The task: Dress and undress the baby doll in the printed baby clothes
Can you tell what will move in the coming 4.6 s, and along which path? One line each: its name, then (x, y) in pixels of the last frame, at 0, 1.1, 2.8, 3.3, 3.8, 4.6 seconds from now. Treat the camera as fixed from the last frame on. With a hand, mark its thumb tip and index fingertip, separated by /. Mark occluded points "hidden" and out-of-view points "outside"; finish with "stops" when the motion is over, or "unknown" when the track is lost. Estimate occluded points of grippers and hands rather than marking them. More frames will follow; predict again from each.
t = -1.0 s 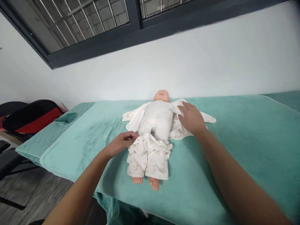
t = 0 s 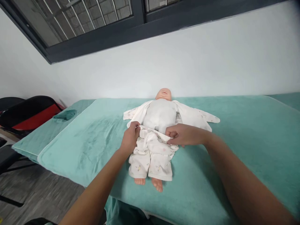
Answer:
printed baby pants: (152, 153) (159, 147) (159, 145) (155, 144) (157, 146) (158, 148)
left hand: (139, 129)/(140, 127) (147, 122)/(148, 122) unknown
right hand: (170, 143)/(173, 142) (174, 117)/(181, 123) (172, 123)/(182, 124) (172, 124)/(174, 122) (174, 121)/(172, 121) (173, 116)/(174, 116)

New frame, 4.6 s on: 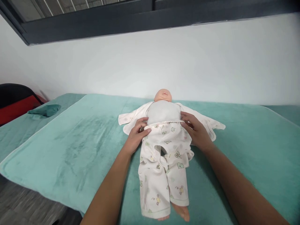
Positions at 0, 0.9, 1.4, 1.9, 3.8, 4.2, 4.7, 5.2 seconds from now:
printed baby pants: (165, 162) (164, 150) (164, 150) (162, 149) (167, 148) (166, 147) (164, 145) (170, 147)
left hand: (151, 129)/(147, 132) (154, 111)/(152, 113) (154, 106)/(152, 110) (151, 105)/(150, 109) (149, 121)/(151, 118) (150, 117)/(153, 116) (153, 116)/(153, 117) (157, 116)/(157, 114)
right hand: (181, 123)/(181, 123) (180, 116)/(180, 120) (178, 118)/(177, 118) (175, 106)/(177, 111) (180, 123)/(178, 121) (179, 124)/(176, 122) (179, 124)/(178, 119) (183, 119)/(184, 122)

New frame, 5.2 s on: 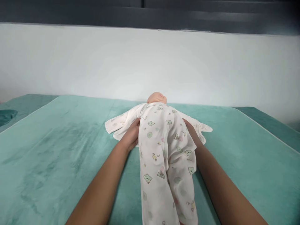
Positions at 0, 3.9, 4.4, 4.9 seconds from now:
right hand: (177, 124)/(178, 127) (172, 124)/(169, 119) stops

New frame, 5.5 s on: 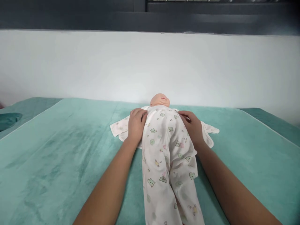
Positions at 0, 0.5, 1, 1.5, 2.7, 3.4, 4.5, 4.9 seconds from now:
printed baby pants: (169, 159) (168, 157) (169, 158) (170, 158) (168, 160) (184, 198) (175, 181) (174, 176)
left hand: (146, 114)/(148, 114) (148, 114)/(147, 116) (147, 111)/(146, 113) (147, 111)/(145, 113) (140, 160)/(145, 153) (138, 210)/(146, 205) (140, 214)/(149, 216) (140, 214)/(149, 216)
right hand: (180, 116)/(178, 114) (167, 111)/(170, 114) (167, 111)/(169, 114) (169, 109)/(173, 111) outside/(199, 202) outside outside outside

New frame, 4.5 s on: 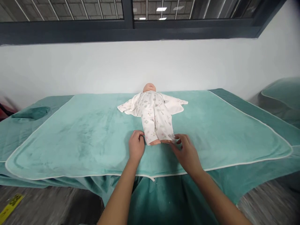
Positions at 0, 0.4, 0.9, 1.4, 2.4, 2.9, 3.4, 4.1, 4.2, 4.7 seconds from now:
left hand: (140, 137)/(145, 137) (140, 137)/(145, 137) (141, 137)/(145, 137) (141, 137)/(145, 137) (140, 137)/(145, 137) (141, 137)/(145, 137) (140, 137)/(145, 137) (154, 151)/(152, 140) (156, 149)/(154, 138) (154, 143)/(152, 139)
right hand: (171, 144)/(173, 138) (177, 140)/(176, 137) (177, 137)/(173, 135) (163, 142)/(161, 135) (170, 136)/(170, 136) (168, 134)/(170, 138) (167, 141)/(168, 142) (162, 149)/(155, 139) (162, 149)/(155, 139) (158, 141)/(155, 137)

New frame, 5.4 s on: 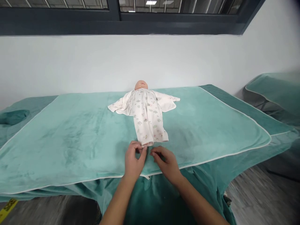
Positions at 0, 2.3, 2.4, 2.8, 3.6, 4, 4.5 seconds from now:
printed baby shirt: (164, 101) (164, 101) (164, 101) (164, 101) (155, 100) (149, 102) (145, 98)
right hand: (153, 154)/(150, 154) (157, 120)/(152, 121) (159, 121)/(155, 124) (164, 123)/(160, 123) (151, 94)/(149, 93) (151, 90)/(150, 92) (144, 93)/(142, 92)

